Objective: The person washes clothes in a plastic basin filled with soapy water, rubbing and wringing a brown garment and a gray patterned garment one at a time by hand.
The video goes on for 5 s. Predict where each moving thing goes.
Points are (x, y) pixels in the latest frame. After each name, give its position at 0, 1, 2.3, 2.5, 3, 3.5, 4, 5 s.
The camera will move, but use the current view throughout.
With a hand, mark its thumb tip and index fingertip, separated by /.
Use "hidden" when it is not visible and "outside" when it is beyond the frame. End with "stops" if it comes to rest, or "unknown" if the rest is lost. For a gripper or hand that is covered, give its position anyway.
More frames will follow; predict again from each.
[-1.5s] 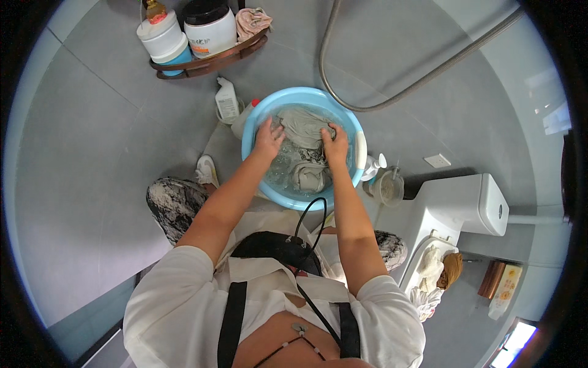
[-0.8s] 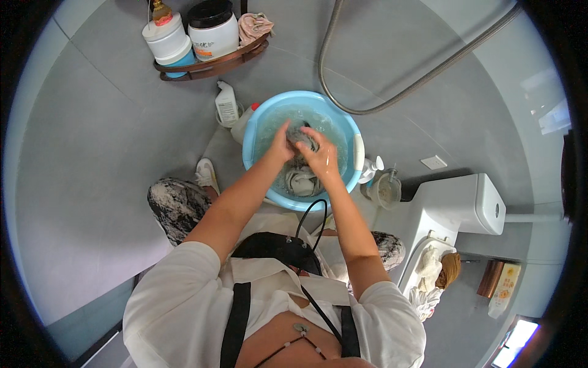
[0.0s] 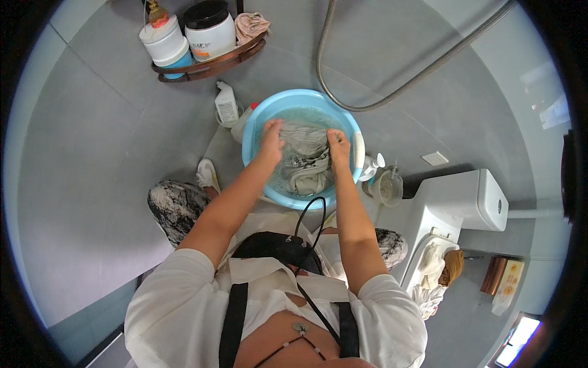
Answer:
gray garment with black lettering: (306, 155) (298, 157) (305, 158) (296, 158) (308, 161) (301, 144) (297, 143) (297, 154)
left hand: (281, 123)/(281, 121) (290, 117)/(300, 119) (289, 122)/(295, 126) (287, 115)/(300, 118) (301, 122)/(305, 125) (281, 131)/(281, 129) (295, 163)/(300, 162) (283, 112)/(298, 115)
right hand: (328, 134)/(329, 129) (297, 149)/(300, 130) (313, 135)/(308, 125) (303, 153)/(297, 141) (315, 126)/(316, 127) (306, 151)/(323, 126) (307, 139)/(311, 123) (289, 154)/(294, 146)

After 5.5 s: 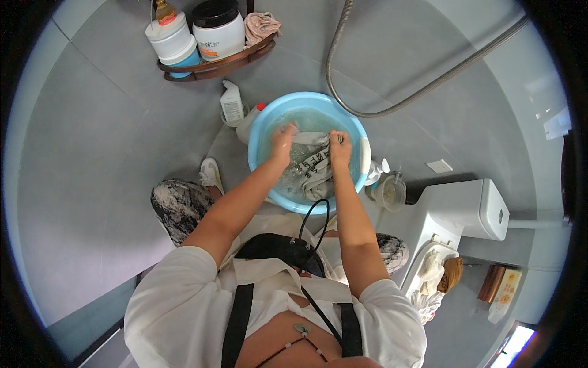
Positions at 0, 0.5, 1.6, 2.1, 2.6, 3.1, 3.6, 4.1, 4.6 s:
gray garment with black lettering: (311, 159) (305, 160) (305, 159) (299, 157) (309, 156) (307, 154) (311, 155) (307, 153) (296, 155)
left hand: (291, 127)/(289, 123) (290, 130)/(290, 128) (289, 126)/(296, 127) (273, 126)/(280, 128) (282, 124)/(295, 125) (305, 114)/(311, 119) (297, 116)/(299, 123) (280, 125)/(278, 121) (281, 137)/(279, 129)
right hand: (330, 134)/(333, 131) (313, 154)/(310, 142) (320, 139)/(326, 134) (308, 162)/(307, 149) (323, 126)/(316, 124) (305, 145)/(313, 134) (338, 131)/(336, 131) (332, 125)/(337, 124) (308, 162)/(311, 147)

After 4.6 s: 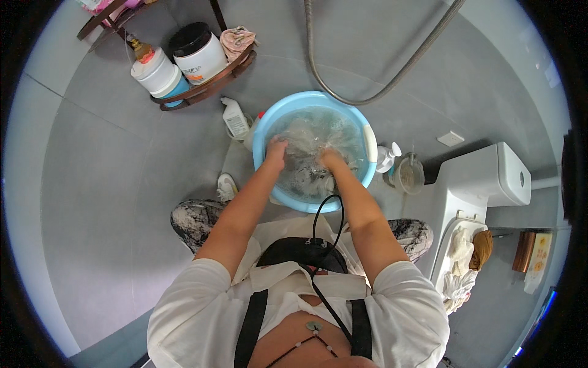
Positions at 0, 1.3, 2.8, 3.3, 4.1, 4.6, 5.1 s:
gray garment with black lettering: (306, 156) (318, 151) (323, 160) (308, 156) (308, 159) (317, 156) (309, 136)
left hand: (287, 141)/(284, 134) (282, 113)/(287, 113) (308, 126)/(315, 126) (283, 128)/(285, 126) (296, 121)/(309, 124) (296, 109)/(304, 111) (276, 82)/(292, 82)
right hand: (319, 160)/(319, 145) (339, 131)/(336, 129) (328, 126)/(329, 130) (318, 158)/(320, 138) (304, 169)/(303, 148) (328, 135)/(326, 133) (322, 158)/(335, 148)

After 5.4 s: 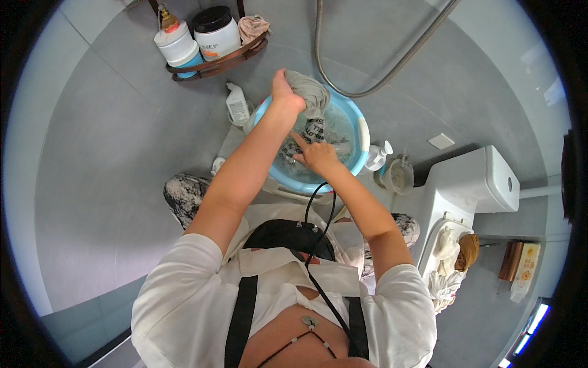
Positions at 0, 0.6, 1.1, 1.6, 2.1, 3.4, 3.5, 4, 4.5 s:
gray garment with black lettering: (311, 118) (318, 114) (323, 129) (311, 135) (309, 142) (309, 127) (310, 128) (315, 136) (311, 140)
left hand: (284, 66)/(298, 68) (254, 75)/(267, 74) (264, 93)/(267, 93) (292, 129)/(294, 108) (296, 145)/(297, 126) (304, 98)/(319, 107) (306, 100)/(319, 108) (299, 112)/(298, 113) (303, 144)/(303, 120)
right hand: (299, 155)/(302, 140) (355, 125)/(357, 116) (360, 103)/(355, 88) (317, 147)/(322, 116) (318, 145)/(322, 128) (296, 137)/(303, 127) (298, 134)/(305, 127) (341, 118)/(346, 120) (316, 152)/(320, 127)

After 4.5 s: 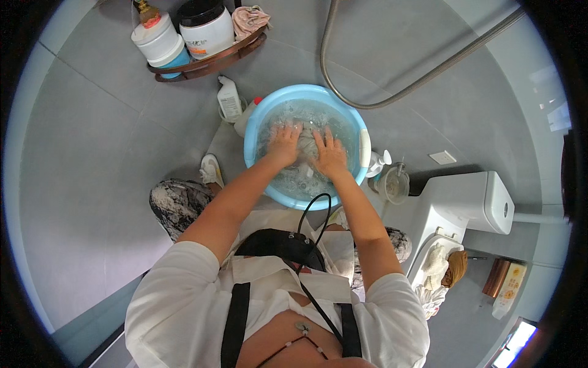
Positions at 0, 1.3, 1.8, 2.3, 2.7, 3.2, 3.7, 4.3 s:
gray garment with black lettering: (307, 145) (305, 139) (316, 143) (309, 143) (308, 152) (324, 140) (302, 138) (318, 147)
left hand: (298, 149)/(300, 123) (302, 107)/(316, 116) (303, 111)/(302, 115) (294, 145)/(300, 125) (290, 148)/(298, 128) (305, 135)/(305, 117) (296, 101)/(311, 107) (312, 116)/(312, 123)
right hand: (312, 159)/(317, 132) (298, 154)/(303, 137) (336, 135)/(337, 126) (320, 151)/(325, 133) (322, 154)/(325, 146) (350, 122)/(338, 118) (304, 141)/(313, 120) (340, 122)/(342, 122)

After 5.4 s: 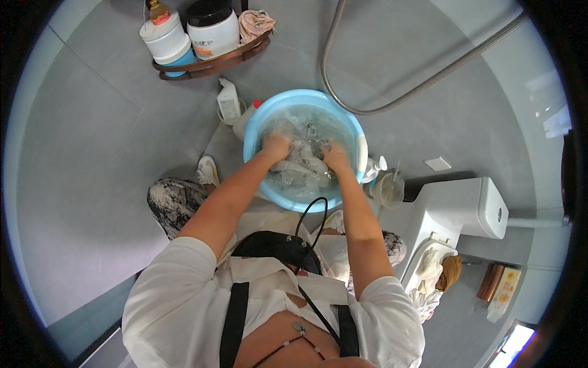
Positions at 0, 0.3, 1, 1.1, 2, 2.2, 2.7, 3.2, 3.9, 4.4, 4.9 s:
gray garment with black lettering: (302, 156) (318, 144) (308, 149) (303, 157) (318, 135) (312, 137) (315, 142) (312, 143) (303, 154) (311, 139) (320, 149)
left hand: (285, 145)/(288, 136) (294, 136)/(295, 115) (297, 131)/(296, 111) (300, 138)/(297, 120) (291, 105)/(304, 108) (299, 102)/(307, 101) (315, 111)/(318, 115) (294, 114)/(290, 108) (295, 131)/(290, 125) (297, 105)/(310, 107) (314, 120)/(319, 124)
right hand: (325, 149)/(329, 138) (349, 126)/(338, 120) (332, 149)/(336, 125) (317, 150)/(330, 132) (338, 130)/(340, 113) (328, 135)/(342, 112) (312, 131)/(320, 126) (341, 135)/(349, 127) (319, 147)/(323, 141) (321, 140)/(325, 124) (331, 125)/(337, 128)

